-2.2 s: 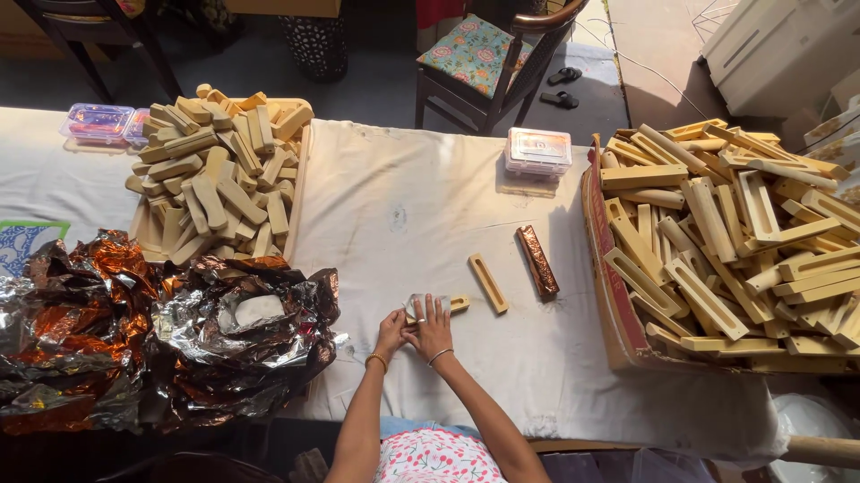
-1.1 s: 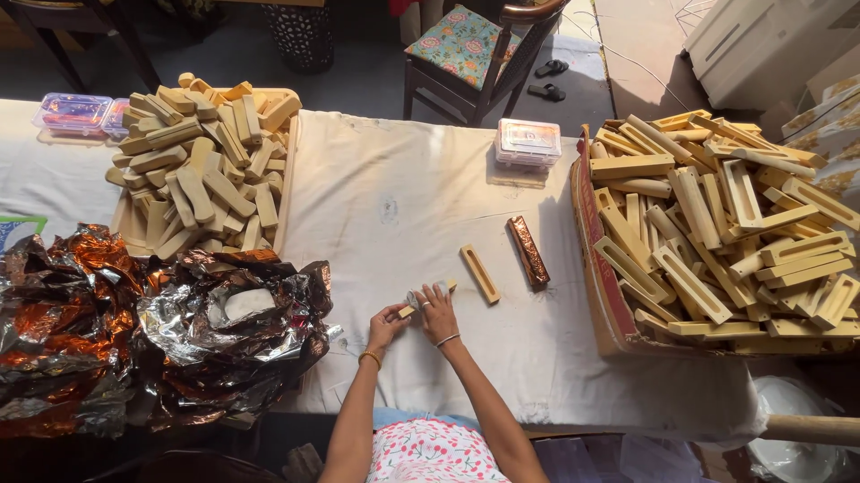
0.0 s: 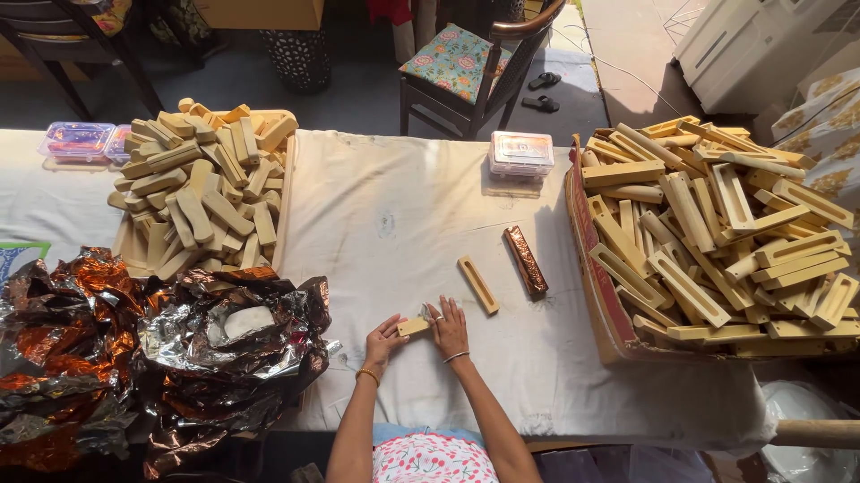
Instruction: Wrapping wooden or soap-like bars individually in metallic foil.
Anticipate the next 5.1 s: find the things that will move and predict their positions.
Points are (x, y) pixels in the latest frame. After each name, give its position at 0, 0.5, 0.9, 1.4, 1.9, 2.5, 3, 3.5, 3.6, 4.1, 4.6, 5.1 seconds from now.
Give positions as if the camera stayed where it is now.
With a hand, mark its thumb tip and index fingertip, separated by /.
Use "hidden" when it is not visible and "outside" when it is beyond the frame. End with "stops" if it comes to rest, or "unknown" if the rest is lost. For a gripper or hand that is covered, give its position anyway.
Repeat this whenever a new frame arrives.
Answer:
slotted wooden bar: (423, 323) (422, 320) (416, 325) (423, 322) (416, 324) (424, 325) (424, 323) (431, 329) (433, 328) (430, 324) (416, 308) (422, 298)
small grey-white cloth: (433, 313) (383, 326) (430, 319) (389, 330) (427, 316) (448, 309) (409, 321) (458, 310) (461, 311) (461, 291) (436, 272) (468, 299)
left hand: (406, 336)/(400, 312) (388, 323)/(392, 319) (391, 326)/(399, 318) (373, 313)/(390, 318) (387, 319)/(398, 316) (391, 322)/(405, 320) (402, 325)/(404, 320) (411, 331)/(414, 325) (412, 328)/(416, 322) (413, 332)/(424, 340) (413, 323)/(406, 316) (411, 317)/(420, 325)
right hand: (426, 321)/(422, 303) (388, 335)/(378, 317) (435, 327)/(427, 307) (390, 340)/(381, 320) (427, 321)/(431, 302) (448, 316)/(453, 300) (407, 329)/(409, 310) (467, 301)/(464, 305) (476, 293)/(468, 314) (484, 275)/(461, 281) (457, 266)/(436, 271) (479, 311)/(470, 304)

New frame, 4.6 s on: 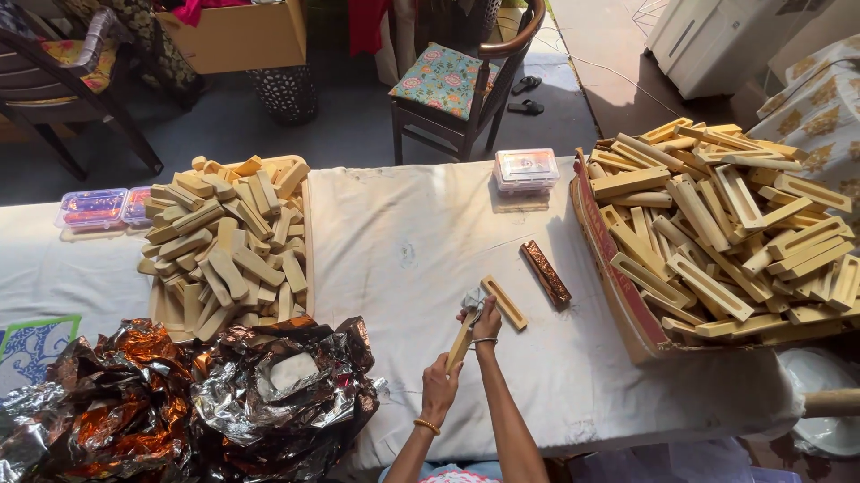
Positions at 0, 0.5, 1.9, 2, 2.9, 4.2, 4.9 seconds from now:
slotted wooden bar: (460, 343) (463, 332) (485, 332) (485, 334) (481, 340) (487, 346) (440, 361)
small grey-white cloth: (473, 303) (504, 323) (480, 336) (482, 333) (503, 317) (505, 324) (453, 367)
left hand: (461, 360)/(452, 353) (456, 353)/(465, 358) (481, 354)/(467, 347) (480, 354)/(470, 362) (459, 343)/(470, 367) (465, 357)/(467, 384) (439, 346)/(427, 341)
right hand: (494, 295)/(472, 302) (517, 334)/(507, 327) (473, 310)/(476, 319) (488, 305)/(489, 316) (494, 303)/(497, 319) (515, 304)/(509, 313) (451, 373)/(459, 357)

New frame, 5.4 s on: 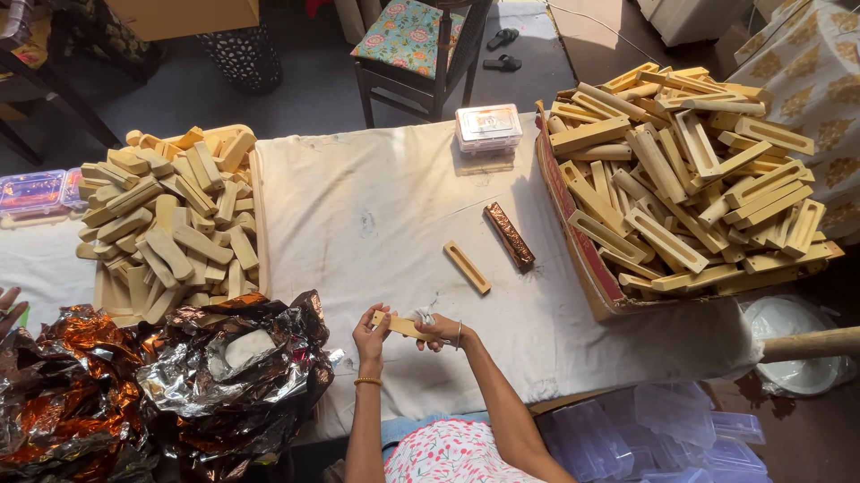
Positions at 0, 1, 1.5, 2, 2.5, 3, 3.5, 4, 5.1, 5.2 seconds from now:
slotted wooden bar: (404, 327) (433, 324) (446, 327) (431, 308) (420, 311) (419, 310) (414, 303) (377, 281) stops
slotted wooden bar: (468, 268) (468, 268) (468, 268) (468, 268) (468, 268) (468, 268) (468, 268) (456, 286) (436, 309) (449, 302)
small grey-white cloth: (425, 318) (440, 296) (478, 286) (416, 311) (431, 292) (423, 301) (410, 307) (465, 291) (448, 295) (460, 287)
left hand: (388, 314)/(383, 304) (423, 326)/(419, 348) (419, 316)/(431, 331) (400, 311)/(415, 324) (399, 310)/(413, 333) (397, 313)/(412, 334) (390, 313)/(409, 331) (366, 302)/(358, 306) (421, 324)/(413, 309) (419, 324)/(414, 313)
right hand: (410, 327)/(407, 341) (448, 281)/(441, 302) (475, 288)/(484, 281) (421, 327)/(417, 315) (438, 295)/(435, 296) (426, 305)/(423, 303) (418, 312)/(415, 307) (480, 295)/(471, 281) (431, 324)/(439, 306) (448, 311)/(454, 302)

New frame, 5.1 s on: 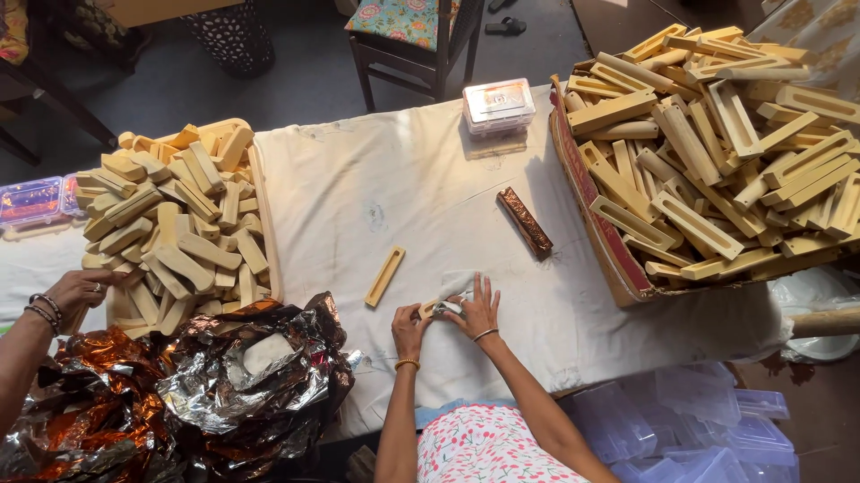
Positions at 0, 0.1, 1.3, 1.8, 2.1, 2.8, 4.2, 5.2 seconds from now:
small grey-white cloth: (456, 287) (467, 279) (450, 294) (445, 303) (420, 319) (420, 303) (424, 292) (409, 312)
left hand: (428, 318)/(419, 303) (426, 318)/(420, 307) (425, 318)/(415, 303) (423, 317)/(416, 305) (415, 320)/(413, 306) (410, 309)/(415, 305) (400, 309)/(412, 304) (417, 320)/(414, 309)
right hand: (439, 318)/(446, 299) (456, 304)/(462, 294) (463, 303)/(455, 290) (452, 315)/(446, 299) (430, 329)/(426, 309) (414, 335)/(419, 300) (416, 320)/(419, 289) (418, 320)/(411, 303)

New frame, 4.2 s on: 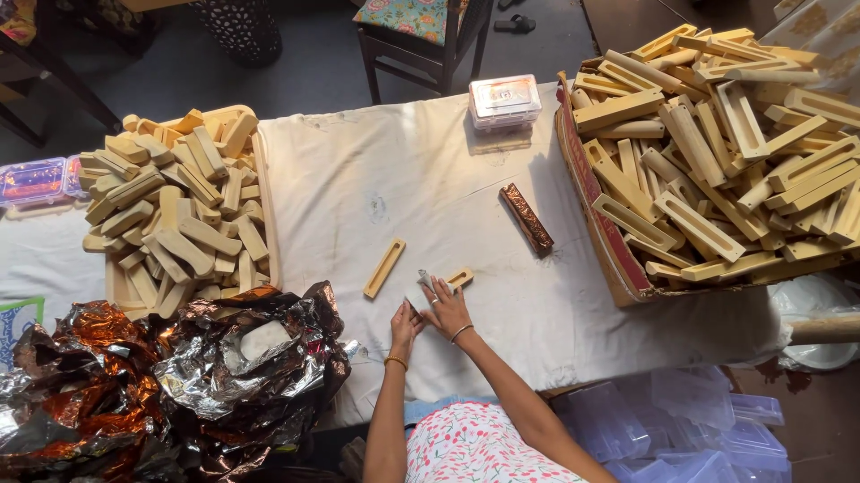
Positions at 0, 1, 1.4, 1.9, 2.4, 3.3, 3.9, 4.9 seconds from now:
small grey-white cloth: (429, 284) (413, 304) (455, 278) (434, 291) (424, 298) (433, 287) (434, 294) (446, 283)
left hand: (405, 301)/(416, 296) (421, 312)/(418, 301) (428, 313)/(422, 303) (410, 296)/(420, 295) (420, 305)/(419, 292) (419, 298)/(422, 295) (424, 309)/(414, 290) (428, 312)/(422, 291)
right hand: (420, 312)/(424, 282) (422, 312)/(415, 295) (467, 288)/(458, 270) (442, 300)/(432, 288) (431, 311)/(420, 293) (434, 311)/(423, 291) stops

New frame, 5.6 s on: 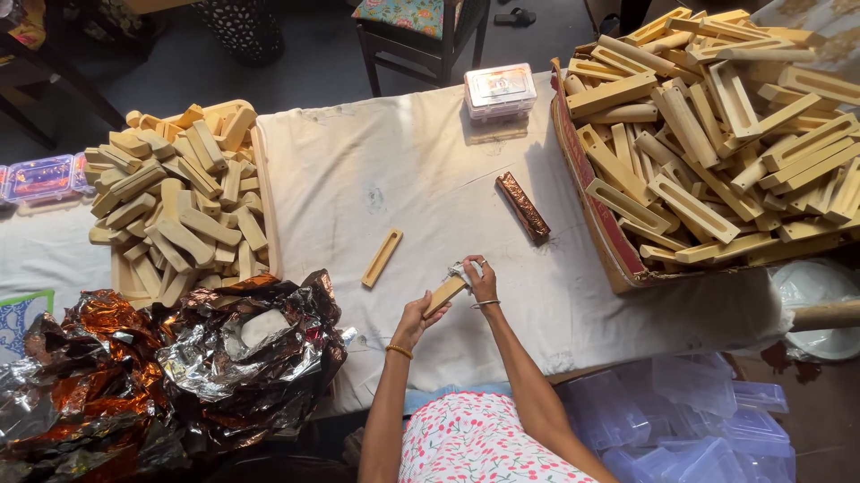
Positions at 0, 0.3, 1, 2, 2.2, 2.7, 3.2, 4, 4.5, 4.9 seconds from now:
slotted wooden bar: (445, 294) (447, 283) (449, 283) (436, 266) (442, 268) (461, 289) (460, 288) (466, 282) (460, 287) (459, 285)
small grey-white cloth: (462, 272) (462, 269) (462, 263) (453, 264) (454, 267) (474, 268) (477, 268) (464, 277) (481, 272) (457, 277)
left hand: (428, 288)/(440, 297) (441, 293)/(433, 286) (435, 284)/(439, 290) (422, 278)/(434, 292) (426, 279)/(440, 291) (451, 293)/(449, 311) (448, 292)/(447, 311) (453, 305)/(439, 298) (434, 288)/(441, 314) (439, 294)/(444, 314)
right hand: (466, 260)/(464, 261) (471, 257)/(465, 261) (483, 258)/(469, 261) (484, 259)/(442, 254) (464, 260)/(446, 258) (476, 252)/(471, 258) (476, 255)/(469, 259) (462, 266)/(456, 268) (482, 259)/(474, 260) (451, 269)/(446, 272)

